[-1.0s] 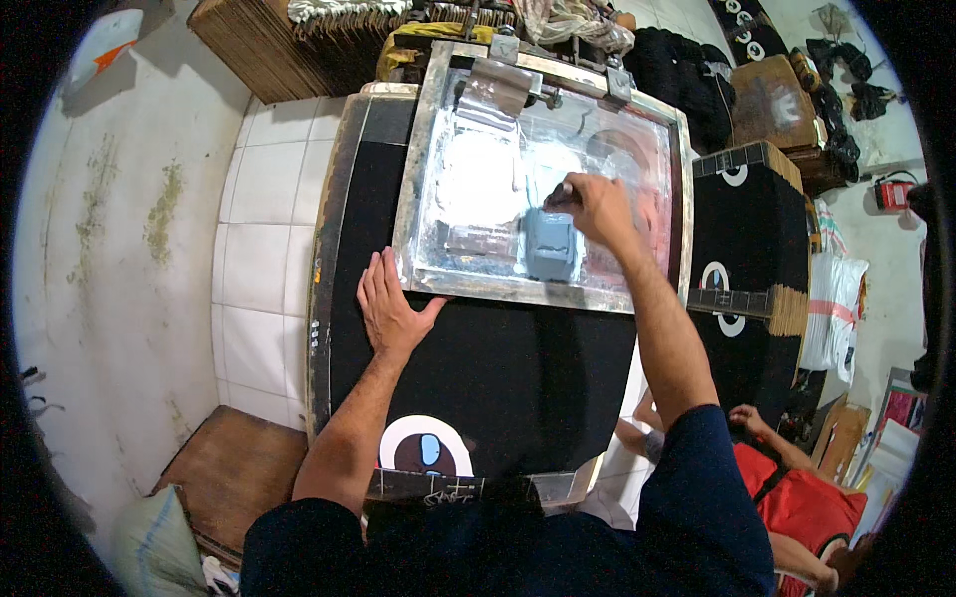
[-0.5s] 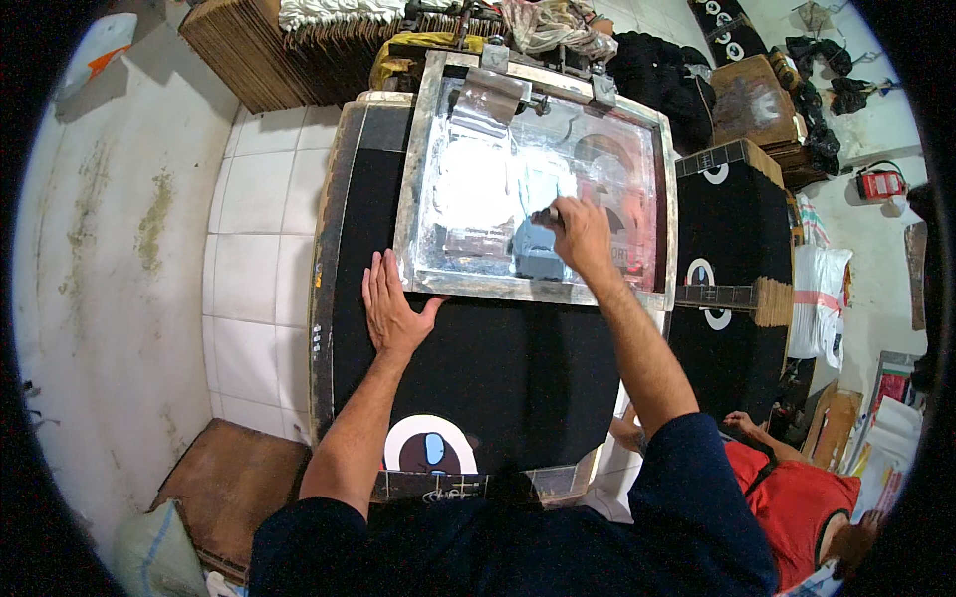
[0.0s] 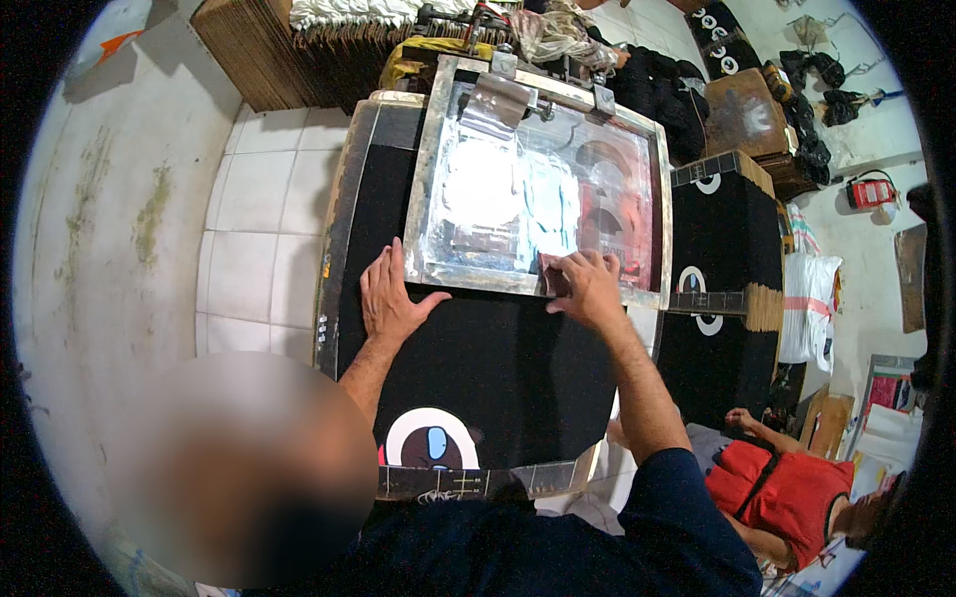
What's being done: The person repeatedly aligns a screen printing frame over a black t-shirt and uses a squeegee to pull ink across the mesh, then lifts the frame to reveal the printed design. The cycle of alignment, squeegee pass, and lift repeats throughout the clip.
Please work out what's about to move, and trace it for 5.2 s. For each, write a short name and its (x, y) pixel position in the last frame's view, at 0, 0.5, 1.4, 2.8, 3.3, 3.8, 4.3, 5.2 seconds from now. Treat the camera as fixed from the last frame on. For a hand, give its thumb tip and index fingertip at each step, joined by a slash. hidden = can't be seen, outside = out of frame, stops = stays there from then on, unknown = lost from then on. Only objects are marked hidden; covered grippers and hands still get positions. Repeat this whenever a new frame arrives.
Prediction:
screen printing frame: (541, 182) (541, 182) (541, 182) (541, 182) (541, 182) (576, 158) (629, 76) (605, 49)
small wooden squeegee with blue ink: (559, 278) (559, 274) (559, 274) (559, 274) (559, 274) (620, 223) hidden hidden
wide wooden squeegee with white ink: (497, 104) (491, 99) (472, 170) (477, 236) (513, 216) stops
left hand: (446, 295)/(396, 239) (444, 299)/(396, 243) (452, 297)/(405, 242) (441, 292)/(402, 237) (431, 281)/(397, 230) (441, 229)/(375, 167) unknown
right hand: (557, 289)/(558, 264) (495, 113)/(509, 74) (497, 185)/(495, 168) (497, 249)/(487, 233) (522, 280)/(548, 251) (604, 211)/(627, 214) (706, 70)/(720, 79) (659, 18)/(675, 22)

